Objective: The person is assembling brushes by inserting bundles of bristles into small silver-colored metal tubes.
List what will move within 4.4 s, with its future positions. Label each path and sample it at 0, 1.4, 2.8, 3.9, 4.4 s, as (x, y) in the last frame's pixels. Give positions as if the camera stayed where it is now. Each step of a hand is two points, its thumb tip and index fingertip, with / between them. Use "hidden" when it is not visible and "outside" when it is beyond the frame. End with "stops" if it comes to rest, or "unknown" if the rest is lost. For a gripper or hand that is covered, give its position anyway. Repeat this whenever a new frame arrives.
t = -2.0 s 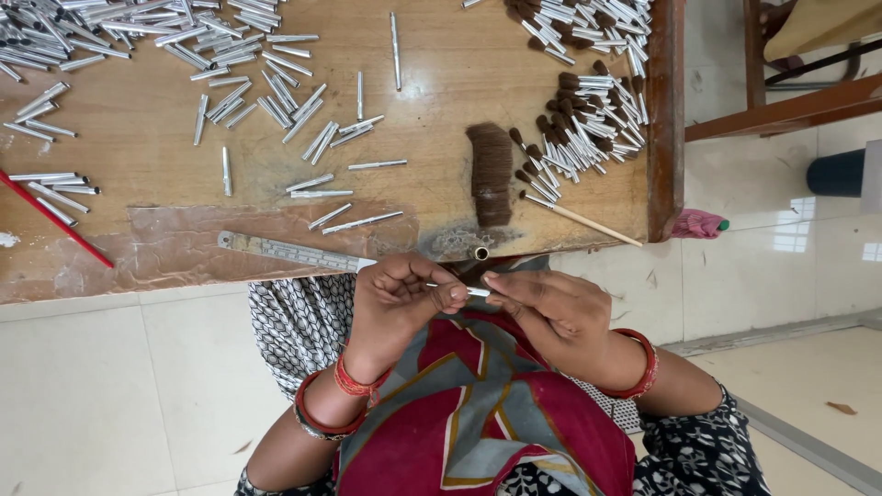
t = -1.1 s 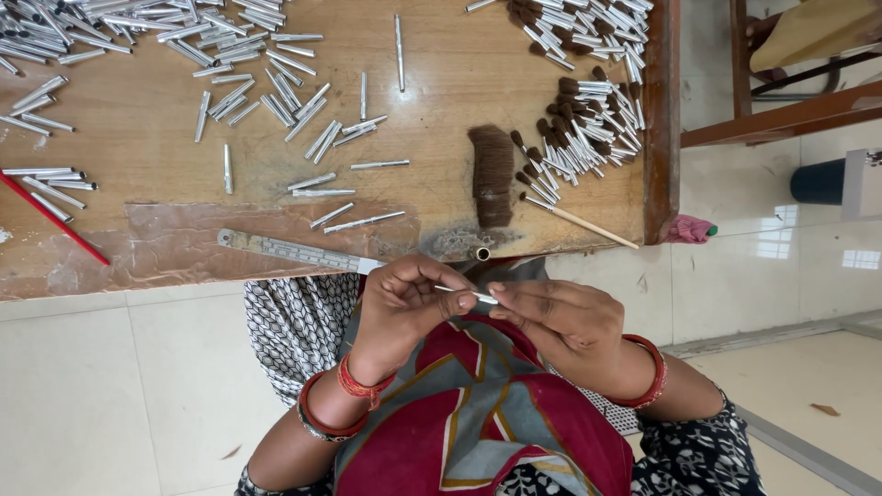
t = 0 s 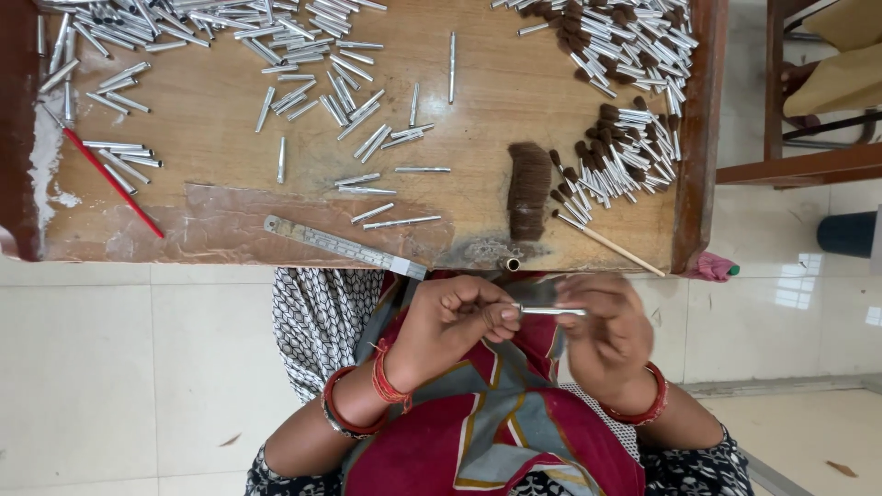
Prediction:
small silver metal tube: (549, 311) (482, 255) (502, 263) (521, 285) (502, 296)
left hand: (504, 310)/(510, 308) (487, 256)/(489, 225) (503, 276)/(505, 256) (515, 300)/(517, 288) (491, 315)/(483, 302)
right hand: (557, 309)/(568, 300) (614, 261)/(616, 243) (606, 241)/(607, 227) (533, 284)/(536, 276) (508, 307)/(511, 297)

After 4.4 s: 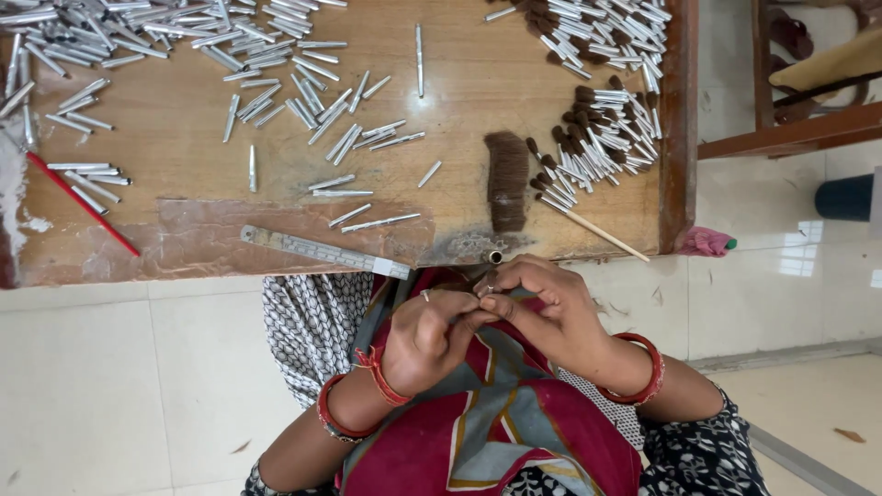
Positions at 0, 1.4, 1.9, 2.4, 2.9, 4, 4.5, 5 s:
small silver metal tube: (484, 292) (456, 282) hidden hidden hidden hidden hidden hidden
small tuft of brown bristles: hidden hidden (509, 235) (509, 235) (509, 250) (482, 263) (499, 292) (492, 289)
left hand: (476, 312)/(464, 300) (390, 291)/(379, 263) (502, 214)/(527, 157) (510, 227)/(526, 146) (506, 235)/(523, 140) (462, 268)/(458, 250) (497, 297)/(496, 292) (490, 293)/(488, 291)
right hand: (490, 303)/(493, 293) (477, 295)/(461, 281) (552, 265)/(527, 245) (548, 262)/(525, 246) (527, 262)/(519, 247) (528, 276)/(519, 258) (511, 305)/(508, 284) (518, 296)/(518, 284)

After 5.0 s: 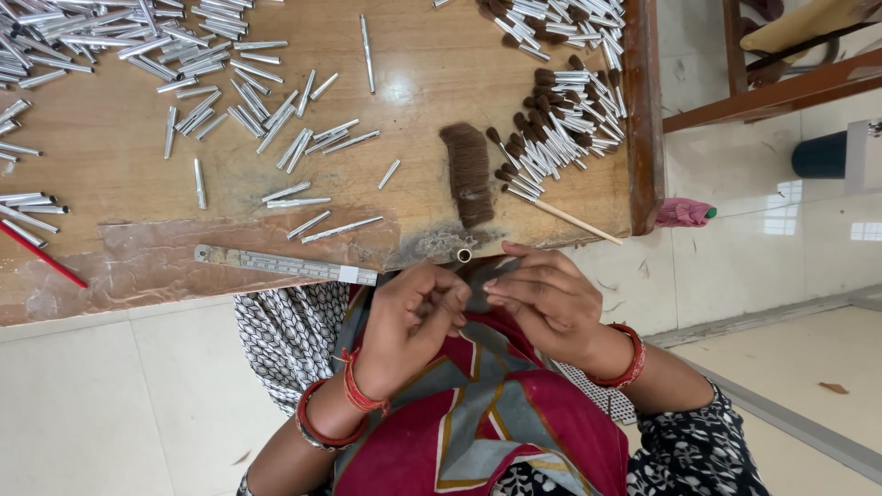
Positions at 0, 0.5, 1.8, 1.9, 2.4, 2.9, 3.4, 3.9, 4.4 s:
small tuft of brown bristles: (464, 293) (472, 255) (477, 253) (473, 255) (472, 256) (471, 251) (468, 251) (480, 296) (483, 298)
left hand: (463, 297)/(461, 295) (466, 268)/(466, 248) (459, 275)/(450, 245) (464, 274)/(452, 248) (475, 274)/(457, 246) (461, 267)/(457, 247) (465, 267)/(457, 248) (468, 301)/(479, 301) (462, 301)/(468, 302)
right hand: (490, 298)/(488, 288) (489, 265)/(486, 250) (481, 266)/(471, 241) (480, 268)/(472, 242) (486, 271)/(472, 244) (487, 273)/(471, 237) (473, 259)/(469, 244) (501, 299)/(492, 288) (514, 297)/(504, 284)

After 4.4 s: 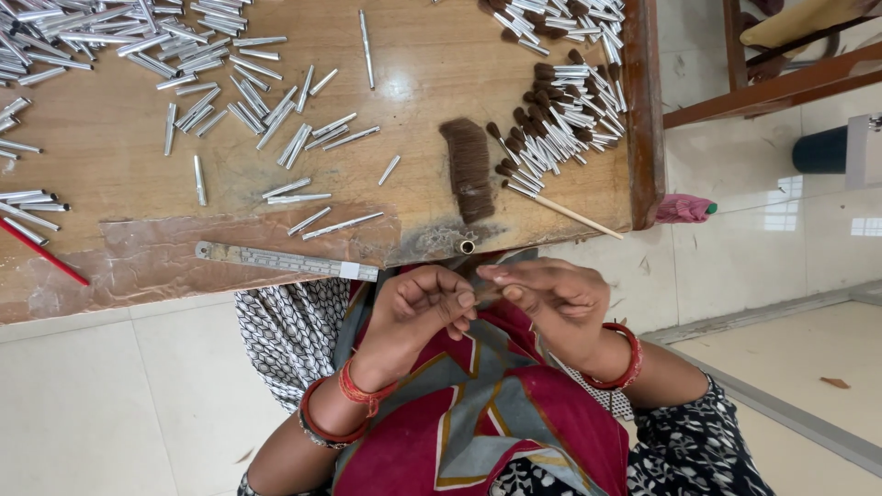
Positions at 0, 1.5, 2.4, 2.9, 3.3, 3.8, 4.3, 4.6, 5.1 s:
small silver metal tube: (389, 169) (451, 229) (477, 299) (467, 284) (467, 290) (463, 289) (456, 285) (463, 283) (421, 247)
small tuft of brown bristles: (484, 295) (495, 274) (483, 300) hidden hidden hidden hidden hidden hidden
left hand: (463, 298)/(469, 299) (434, 238)/(427, 224) (458, 288)/(455, 280) (451, 279)/(448, 273) (451, 285)/(448, 275) (450, 291)/(440, 275) (442, 286)/(437, 276) (446, 289)/(439, 279) (421, 252)/(422, 241)
right hand: (515, 294)/(504, 281) (508, 297)/(498, 283) (490, 303)/(489, 290) (492, 291)/(479, 268) (478, 307)/(469, 270) (487, 308)/(480, 283) (472, 310)/(480, 277) (472, 301)/(474, 266) (554, 220)/(554, 196)

